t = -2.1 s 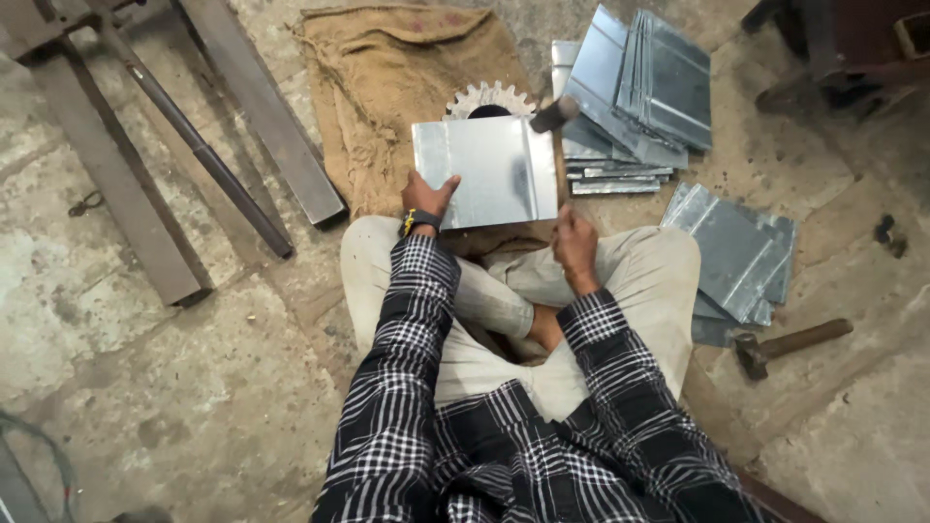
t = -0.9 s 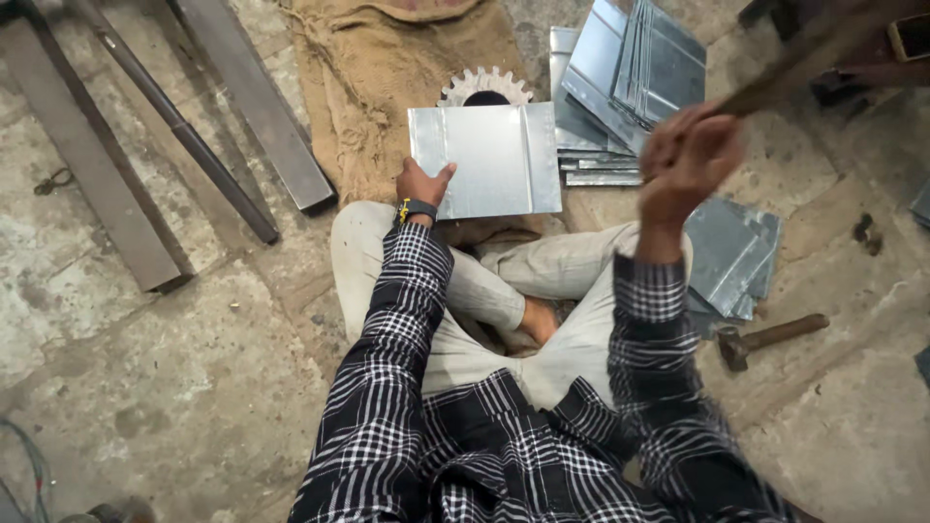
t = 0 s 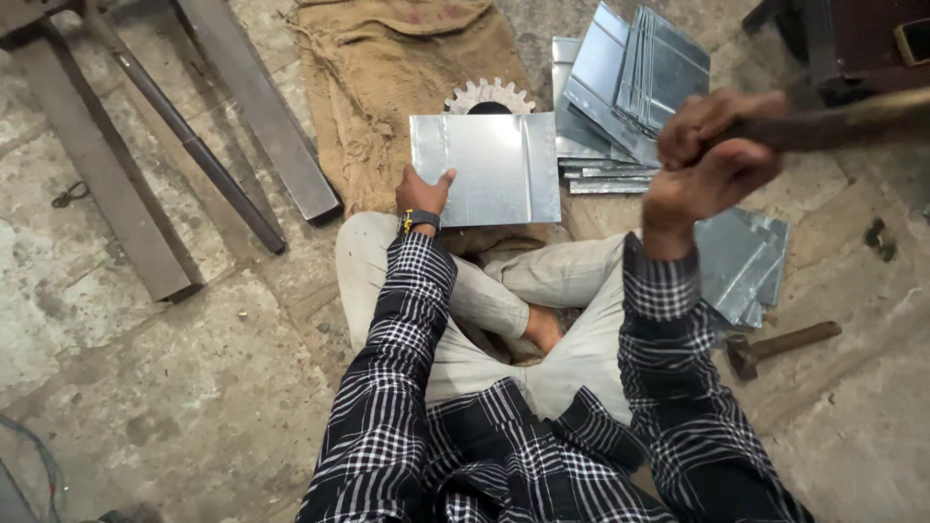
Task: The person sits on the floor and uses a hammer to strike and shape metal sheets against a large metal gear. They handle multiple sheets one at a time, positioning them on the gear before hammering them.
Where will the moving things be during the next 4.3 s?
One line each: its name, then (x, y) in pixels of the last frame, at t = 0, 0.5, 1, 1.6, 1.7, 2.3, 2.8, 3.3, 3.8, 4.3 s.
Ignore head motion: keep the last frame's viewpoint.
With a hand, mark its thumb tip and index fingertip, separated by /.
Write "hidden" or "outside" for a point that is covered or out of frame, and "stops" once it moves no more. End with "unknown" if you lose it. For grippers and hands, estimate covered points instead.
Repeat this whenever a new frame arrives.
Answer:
wooden-handled hammer: (843, 125) (634, 81) (561, 136) (789, 39) (666, 78) (879, 53) (628, 111) (717, 130) (800, 89) (560, 146)
creased galvanized metal sheet: (484, 169) (489, 164) (487, 163) (485, 163) (486, 162) (487, 158) (488, 153) (485, 150) stops
left hand: (454, 174)/(414, 173) (458, 165)/(421, 168) (456, 167)/(420, 170) (455, 166)/(419, 169) (454, 166)/(418, 170) (455, 162)/(419, 166) (456, 155)/(419, 158) stops
right hand: (696, 168)/(675, 155) (631, 160)/(599, 179) (571, 183)/(570, 187) (701, 88)/(691, 61) (617, 108)/(613, 99) (913, 84)/(850, 73) (632, 133)/(610, 166) (644, 139)/(628, 134) (745, 112)/(731, 111) (573, 163)/(575, 186)

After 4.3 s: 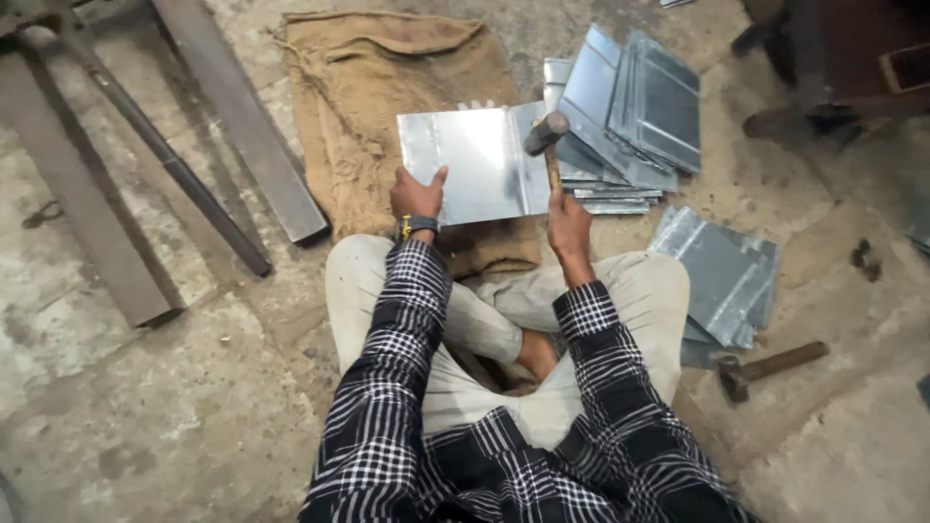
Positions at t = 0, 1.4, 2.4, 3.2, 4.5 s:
wooden-handled hammer: (552, 166) (623, 170) (578, 146) (572, 144) (585, 154)
creased galvanized metal sheet: (475, 164) (477, 152) (474, 138) (470, 129) (465, 113)
left hand: (446, 168)/(409, 176) (446, 157)/(409, 165) (444, 144)/(407, 155) (440, 132)/(401, 141) (439, 112)/(398, 121)
right hand: (566, 182)/(567, 205) (601, 186)/(597, 182) (585, 180)/(580, 197) (585, 178)/(578, 202) (591, 190)/(587, 182)

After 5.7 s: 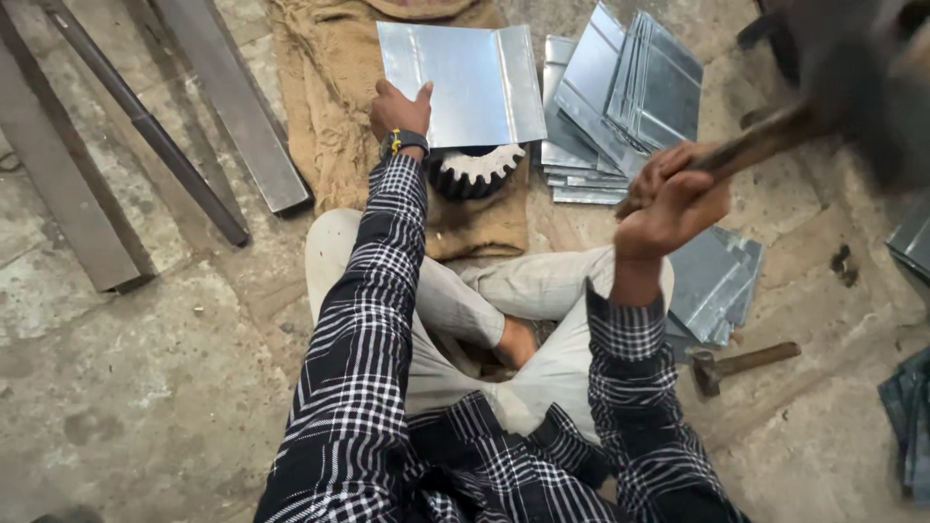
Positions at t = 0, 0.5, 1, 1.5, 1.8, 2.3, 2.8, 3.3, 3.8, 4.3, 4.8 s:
wooden-handled hammer: (777, 131) (607, 129) (594, 128) (583, 134) (550, 141) (550, 154) (543, 152) (545, 162) (603, 141) (563, 156) (567, 156)
creased galvanized metal sheet: (461, 84) (457, 83) (462, 97) (462, 94) (463, 99) (464, 116) (461, 118) (464, 117) (468, 141) stops
left hand: (432, 81)/(390, 92) (429, 79)/(385, 87) (435, 94)/(391, 99) (433, 91)/(389, 96) (434, 98)/(390, 103) (435, 113)/(393, 119) (434, 114)/(388, 117) (436, 114)/(391, 120) (436, 143)/(394, 145) stops
right hand: (658, 182)/(634, 179) (572, 187)/(562, 203) (565, 184)/(557, 198) (562, 182)/(557, 201) (555, 186)/(550, 207) (554, 194)/(548, 213) (548, 194)/(543, 211) (547, 199)/(544, 216) (579, 199)/(564, 215) (559, 202)/(549, 221) (559, 205)/(551, 222)

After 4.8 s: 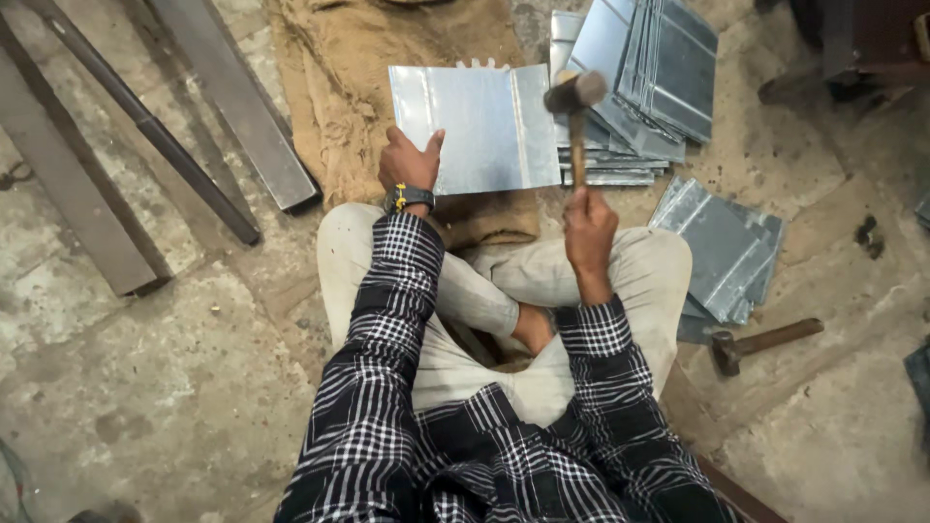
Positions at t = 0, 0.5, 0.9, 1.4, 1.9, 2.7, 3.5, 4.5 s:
wooden-handled hammer: (577, 138) (578, 125) (547, 146) (545, 133) (545, 138) (562, 114) (535, 127) (638, 151)
creased galvanized metal sheet: (474, 128) (473, 135) (474, 140) (469, 145) (470, 153) (475, 155) (467, 160) (517, 85)
left hand: (442, 132)/(401, 141) (442, 139)/(399, 145) (442, 143)/(401, 149) (440, 150)/(399, 154) (443, 156)/(399, 160) (445, 159)/(402, 163) (448, 163)/(405, 166) (461, 139)/(455, 139)
right hand: (570, 189)/(562, 206) (569, 183)/(559, 200) (547, 183)/(543, 205) (550, 177)/(541, 195) (551, 170)/(545, 189) (558, 160)/(548, 173) (547, 144)/(535, 166) (634, 189)/(613, 204)

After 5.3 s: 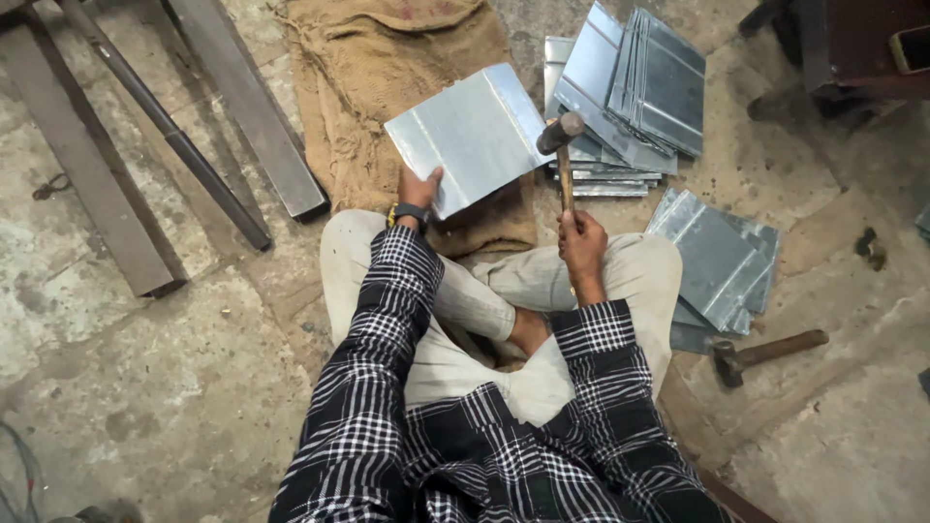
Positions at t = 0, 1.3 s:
wooden-handled hammer: (564, 170) (633, 95)
creased galvanized metal sheet: (469, 138) (472, 171)
left hand: (445, 157)/(411, 149) (441, 175)/(412, 179)
right hand: (563, 204)/(555, 214) (599, 146)/(595, 139)

